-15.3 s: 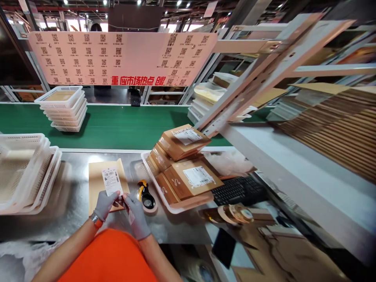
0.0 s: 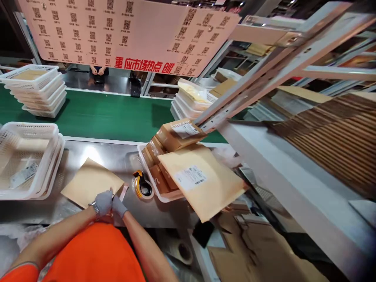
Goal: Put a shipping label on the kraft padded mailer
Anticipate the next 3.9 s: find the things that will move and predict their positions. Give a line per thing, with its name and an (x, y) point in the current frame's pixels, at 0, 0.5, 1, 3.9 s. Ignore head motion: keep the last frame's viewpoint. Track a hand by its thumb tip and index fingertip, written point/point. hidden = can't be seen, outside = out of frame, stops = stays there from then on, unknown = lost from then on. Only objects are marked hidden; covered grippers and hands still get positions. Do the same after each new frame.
kraft padded mailer: (93, 185) (91, 191) (88, 190) (88, 191)
left hand: (109, 204)/(111, 189) (105, 194)/(104, 184) (107, 195)/(108, 182) (102, 207)/(116, 180)

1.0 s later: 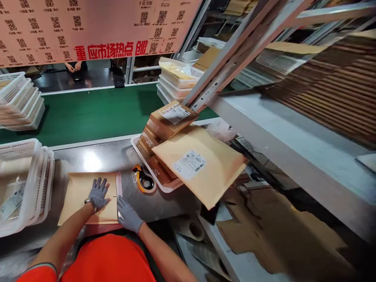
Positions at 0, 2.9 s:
left hand: (110, 199)/(109, 184) (107, 214)/(116, 181)

